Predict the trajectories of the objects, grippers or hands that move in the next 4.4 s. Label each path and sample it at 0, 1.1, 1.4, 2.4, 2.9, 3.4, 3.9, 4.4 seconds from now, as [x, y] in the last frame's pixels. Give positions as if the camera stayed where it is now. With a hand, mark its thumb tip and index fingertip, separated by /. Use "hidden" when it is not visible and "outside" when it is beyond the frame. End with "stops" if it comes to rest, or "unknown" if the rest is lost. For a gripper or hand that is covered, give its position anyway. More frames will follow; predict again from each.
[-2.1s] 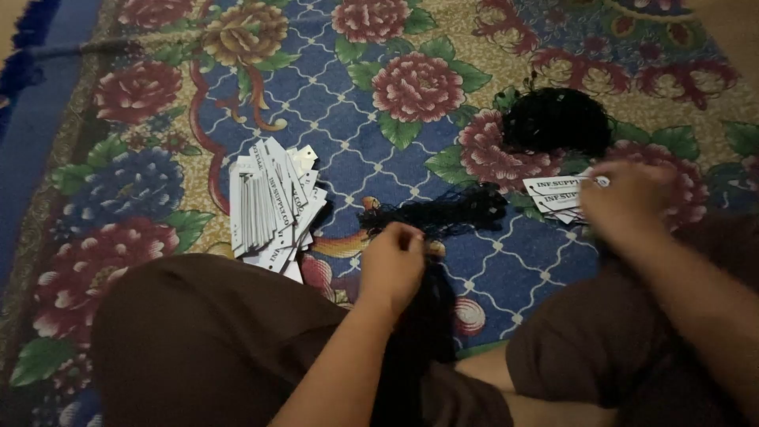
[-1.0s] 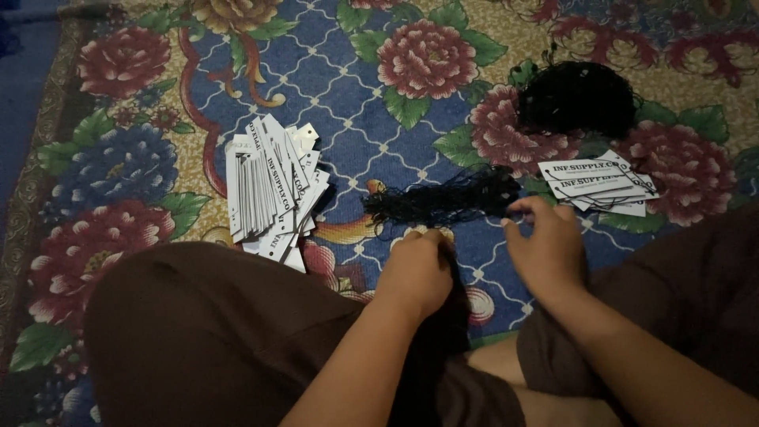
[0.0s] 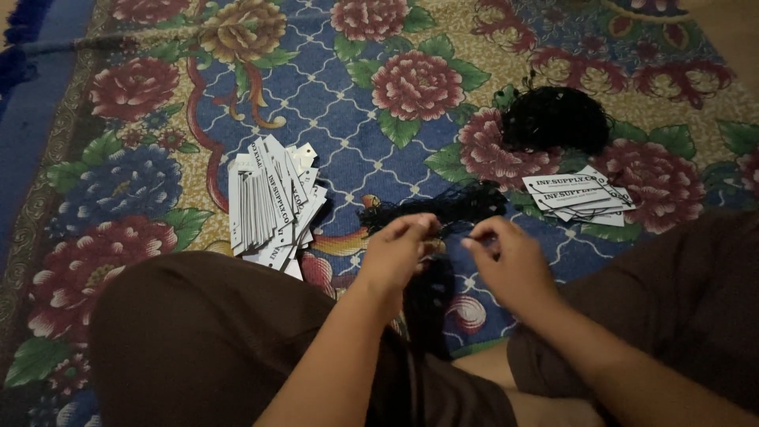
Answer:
black tag string: [451, 236] [463, 243] [454, 247] stops
left hand: [423, 221]/[435, 219] [464, 244]/[463, 246] [455, 254]/[461, 251] [447, 244]/[451, 246] [439, 236]/[443, 234] [363, 195]/[363, 191] [341, 217]/[318, 204] [334, 214]/[295, 205]
right hand: [466, 247]/[474, 240] [481, 227]/[473, 215] [458, 239]/[441, 232] [461, 247]/[456, 250] stops

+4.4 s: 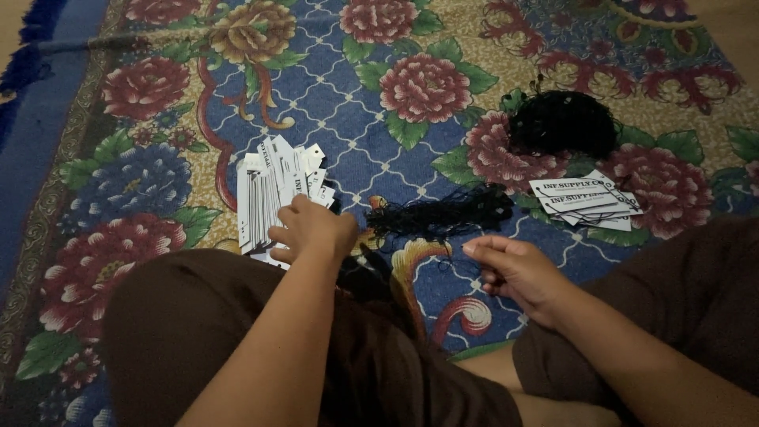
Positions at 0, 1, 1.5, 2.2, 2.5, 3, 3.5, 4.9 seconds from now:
white INF.SUPPLY.CO hang tag: [292, 180] [316, 160] [444, 229] [458, 284] [456, 281] [479, 282] [478, 283] [454, 268]
black tag string: [461, 256] [459, 254] [467, 248] hidden hidden hidden hidden [433, 237]
left hand: [342, 215]/[303, 205] [337, 183]/[341, 194] [450, 239]/[426, 195] [469, 267]/[459, 249] [459, 245]/[450, 240] [462, 243]/[454, 238] [454, 244]/[445, 240] [427, 236]/[429, 239]
right hand: [470, 251]/[468, 251] [468, 250]/[464, 250] [469, 239]/[466, 240] [469, 238]/[463, 235] [474, 236]/[469, 234] [471, 240]/[465, 236] [466, 247]/[457, 240] [464, 250]/[462, 253]

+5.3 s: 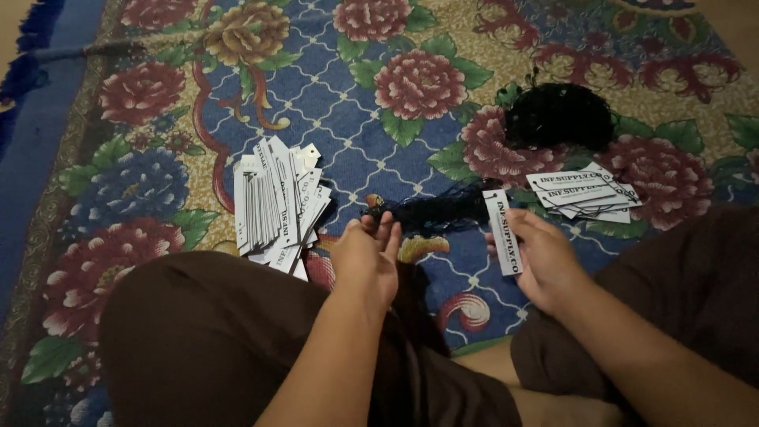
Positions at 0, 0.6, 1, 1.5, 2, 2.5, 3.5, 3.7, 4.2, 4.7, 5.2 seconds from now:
white INF.SUPPLY.CO hang tag: [503, 232] [508, 252] [490, 258] [482, 249] [470, 259] [473, 276] [463, 252] [453, 244] [443, 237] [434, 238] [431, 233]
black tag string: [436, 210] [466, 244] [450, 246] [442, 245] [435, 239] [444, 239] [462, 239] [454, 235] [444, 229] [434, 230] [430, 227]
left hand: [354, 223]/[358, 222] [455, 261]/[453, 259] [445, 265]/[449, 256] [436, 258]/[431, 256] [421, 216]/[435, 237] [446, 256]/[439, 264] [430, 244]/[429, 250] [420, 241]/[422, 249] [411, 226]/[412, 232] [405, 216]/[404, 222] [402, 211]/[405, 215]
right hand: [511, 214]/[505, 215] [495, 211]/[472, 217] [477, 232]/[450, 234] [480, 240]/[459, 229] [472, 250]/[457, 236] [468, 267]/[453, 242] [493, 226]/[487, 216] [488, 228]/[486, 216] [480, 236]/[484, 224] [475, 249]/[473, 238] [470, 251]/[465, 247]

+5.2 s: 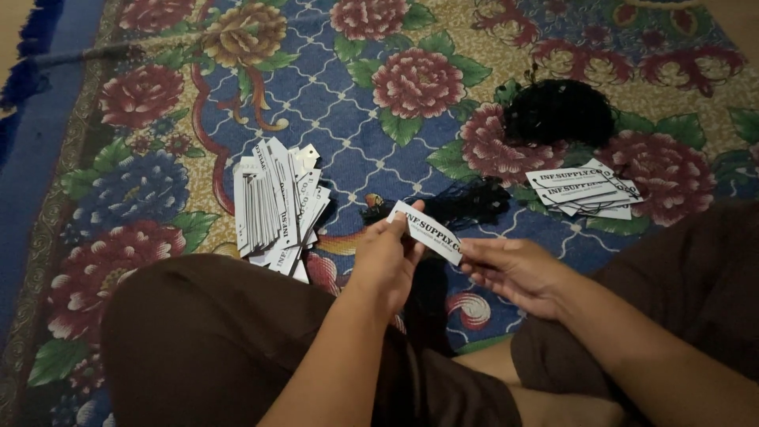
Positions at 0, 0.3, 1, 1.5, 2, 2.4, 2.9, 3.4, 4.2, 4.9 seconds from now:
white INF.SUPPLY.CO hang tag: [427, 232] [426, 231] [455, 219] [466, 206] [573, 177] [581, 187] stops
black tag string: [427, 225] [428, 224] [458, 210] [470, 201] [577, 174] hidden hidden hidden hidden hidden
left hand: [398, 210]/[401, 213] [395, 207]/[400, 212] [419, 208]/[414, 219] [414, 215]/[413, 221] [398, 223]/[407, 219] [397, 225]/[406, 222] [409, 227]/[412, 228] [416, 234]/[417, 236] [432, 236]/[427, 233] [446, 248]/[447, 245]
right hand: [468, 249]/[462, 245] [465, 244]/[459, 243] [494, 222]/[498, 211] [512, 204]/[516, 195] [621, 187]/[615, 160] [613, 188]/[639, 175] [523, 199]/[521, 183] [503, 217]/[503, 199] [492, 217]/[500, 211] [492, 212]/[492, 202]

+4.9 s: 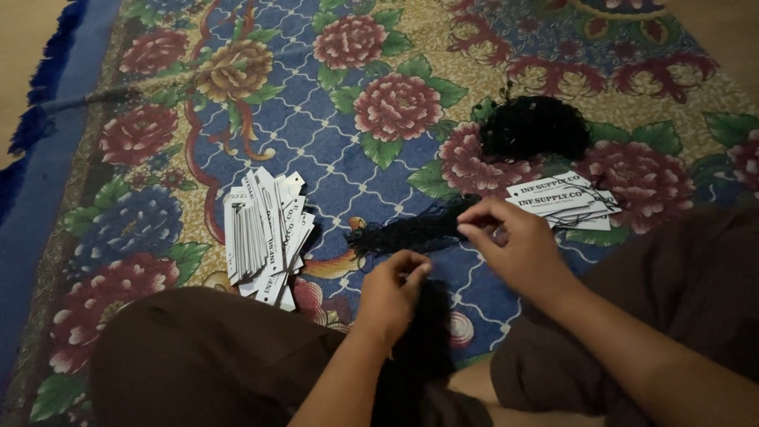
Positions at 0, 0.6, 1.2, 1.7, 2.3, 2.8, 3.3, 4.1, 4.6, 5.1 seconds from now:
white INF.SUPPLY.CO hang tag: hidden hidden hidden [269, 238] [269, 238] [269, 238] [272, 245] [334, 211] [366, 226] hidden
black tag string: [436, 240] [426, 226] [447, 238] [441, 260] [441, 261] [456, 248] [455, 246] [452, 246] [437, 256] [449, 263]
left hand: [426, 269]/[428, 266] [362, 249]/[365, 253] [420, 264]/[425, 257] [428, 277]/[442, 270] [432, 262]/[434, 262] [343, 241]/[310, 244] [334, 266]/[288, 269] [325, 240]/[321, 224] [393, 233]/[395, 229] [431, 272]/[435, 252]
right hand: [464, 233]/[464, 223] [495, 211]/[495, 207] [486, 234]/[473, 222] [457, 264]/[448, 255] [453, 262]/[450, 260] [460, 236]/[457, 237] [461, 236]/[456, 236] [457, 242]/[454, 236] [441, 256]/[440, 252] [460, 274]/[438, 251]

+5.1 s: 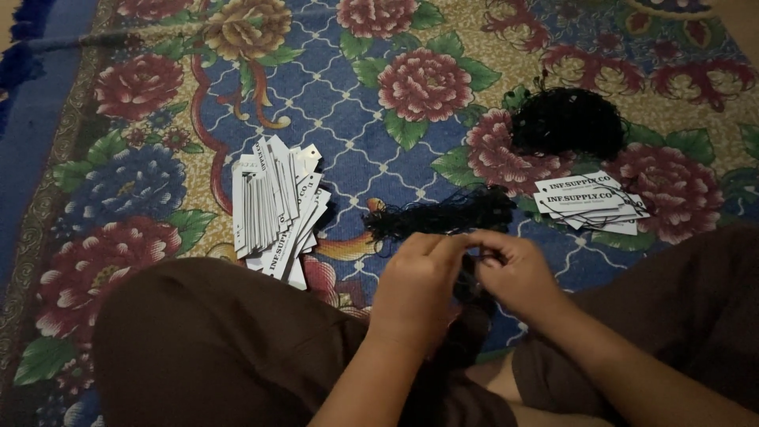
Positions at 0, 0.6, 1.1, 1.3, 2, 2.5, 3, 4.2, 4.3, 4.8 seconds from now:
white INF.SUPPLY.CO hang tag: hidden hidden hidden hidden [470, 257] [463, 282] [460, 289] [456, 289] [469, 287] [486, 278]
left hand: [458, 266]/[466, 244] [458, 251]/[469, 231] [474, 261]/[485, 230] [474, 258]/[473, 246] [469, 250]/[471, 246] [460, 247]/[465, 245] [463, 251]/[463, 251] [457, 246]/[459, 243] stops
right hand: [482, 268]/[461, 243] [480, 243]/[467, 237] [492, 234]/[476, 230] [482, 243]/[467, 235] [482, 244]/[475, 240] [476, 250]/[470, 245] [471, 255]/[464, 253] [472, 254]/[462, 247] [475, 251]/[463, 244] [479, 245]/[465, 244]

